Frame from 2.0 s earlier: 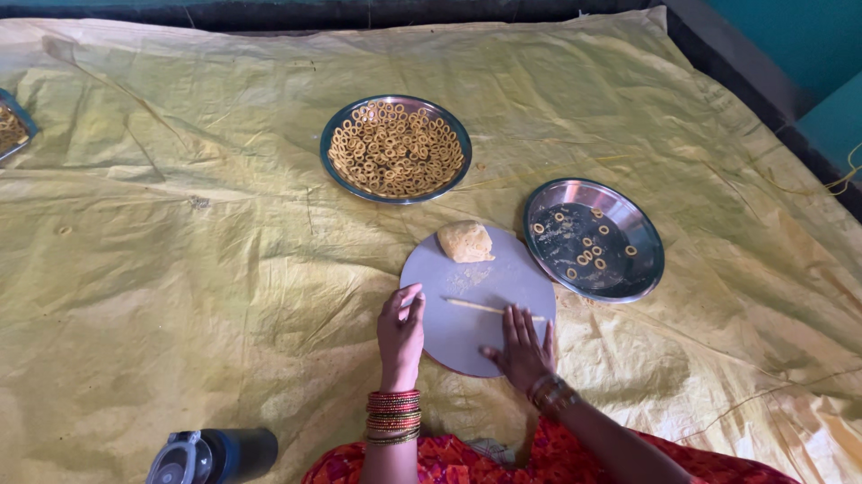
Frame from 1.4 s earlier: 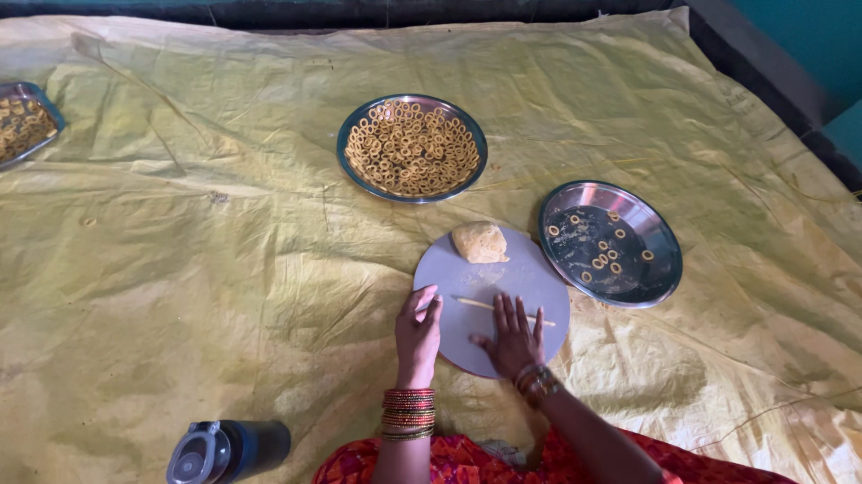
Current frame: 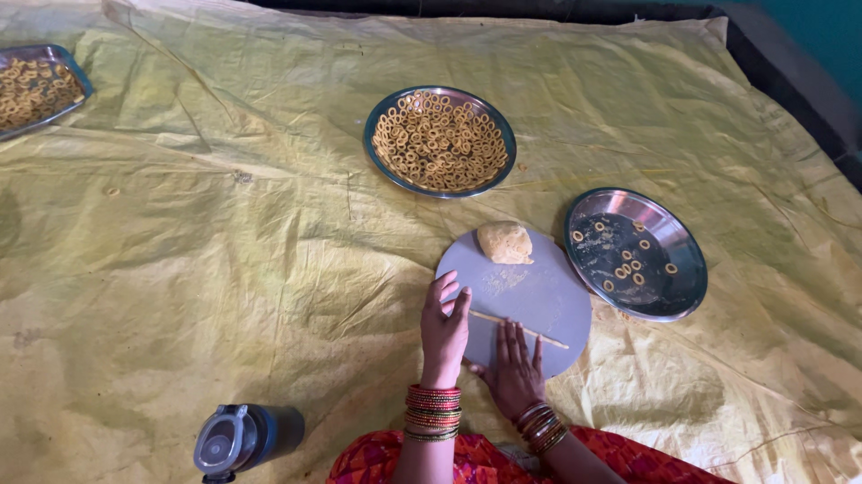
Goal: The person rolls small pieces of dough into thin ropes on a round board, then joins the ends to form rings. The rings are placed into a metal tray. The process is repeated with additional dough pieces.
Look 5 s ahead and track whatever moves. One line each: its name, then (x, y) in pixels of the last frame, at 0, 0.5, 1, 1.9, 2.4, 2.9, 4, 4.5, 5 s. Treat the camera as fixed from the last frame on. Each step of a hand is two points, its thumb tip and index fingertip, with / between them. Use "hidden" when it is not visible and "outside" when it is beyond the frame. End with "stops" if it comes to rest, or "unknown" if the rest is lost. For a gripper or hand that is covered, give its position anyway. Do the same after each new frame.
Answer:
thin dough rope: (519, 329) (520, 321) (523, 319) (512, 336) (513, 345) (516, 327) (517, 318) (519, 314) (519, 308)
right hand: (470, 366)/(501, 322) (463, 338)/(477, 297) (462, 333)/(480, 292) (465, 349)/(479, 307) (459, 376)/(480, 329) (463, 348)/(481, 306) (464, 339)/(492, 301) (469, 327)/(499, 290) (467, 312)/(501, 283)

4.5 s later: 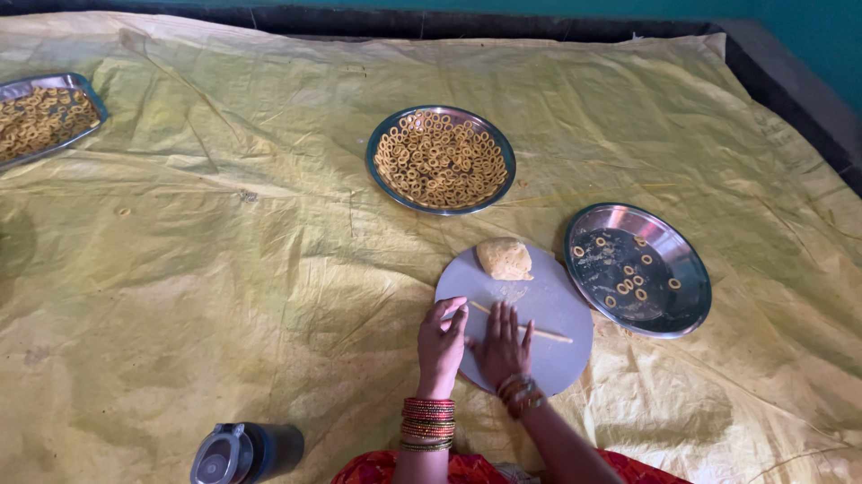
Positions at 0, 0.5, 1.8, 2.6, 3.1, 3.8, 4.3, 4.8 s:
left hand: (463, 308)/(463, 301) (462, 309)/(462, 301) (461, 311)/(458, 302) (465, 314)/(448, 299) (464, 316)/(449, 300) (461, 319)/(449, 305) (465, 321)/(453, 308) (468, 326)/(456, 315)
right hand: (471, 340)/(499, 304) (468, 326)/(502, 296) (518, 374)/(550, 333) (525, 360)/(549, 318) (534, 403)/(557, 355) (532, 387)/(559, 343) (532, 390)/(563, 347) (538, 373)/(569, 335)

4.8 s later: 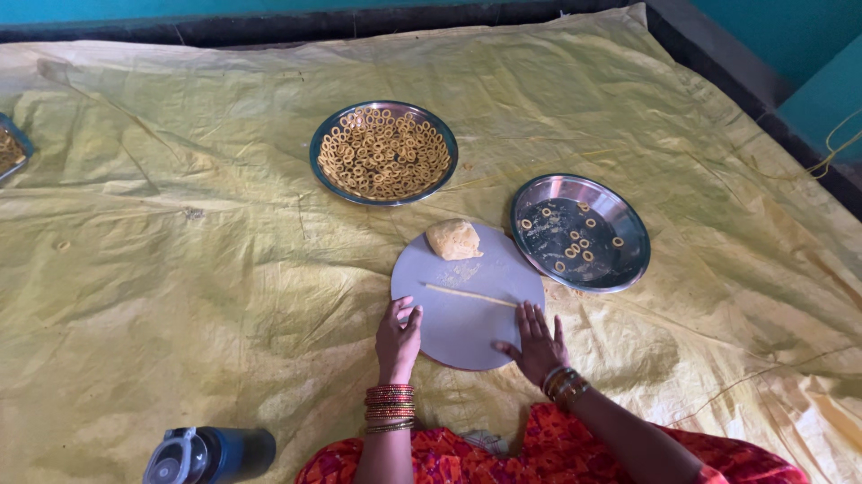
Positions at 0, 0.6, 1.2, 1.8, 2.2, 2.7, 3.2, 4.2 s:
thin dough rope: (481, 297) (483, 305) (479, 288) (479, 289) (477, 306) (480, 305) (483, 293) (468, 326)
left hand: (419, 309)/(408, 300) (409, 300)/(404, 291) (394, 301)/(393, 289) (406, 302)/(405, 289) (407, 297)/(406, 287) (405, 295)/(405, 286) (401, 295)/(400, 283) (364, 293)/(363, 282)
right hand: (495, 345)/(522, 304) (498, 366)/(523, 321) (484, 297)/(509, 261) (459, 302)/(491, 270) (457, 347)/(487, 305) (460, 344)/(490, 306) (443, 301)/(479, 273) (409, 351)/(428, 304)

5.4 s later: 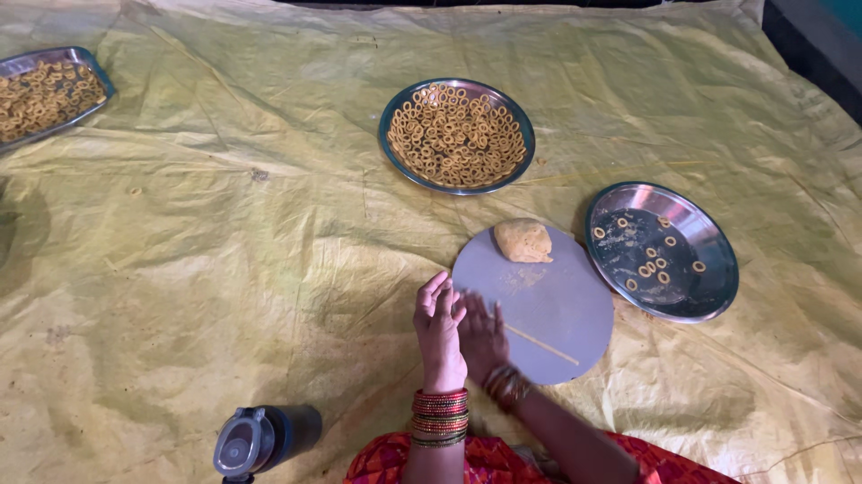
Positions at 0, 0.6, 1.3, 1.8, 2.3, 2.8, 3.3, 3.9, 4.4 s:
thin dough rope: (520, 333) (532, 311) (532, 306) (531, 307) (528, 309) (520, 328) (519, 334) (519, 329) (523, 322)
right hand: (454, 335)/(463, 294) (469, 316)/(491, 277) (466, 308)/(490, 269) (468, 305)/(493, 269) (464, 306)/(487, 268) (466, 344)/(486, 302) (462, 350)/(481, 309) (461, 344)/(483, 304) (464, 337)/(484, 296)

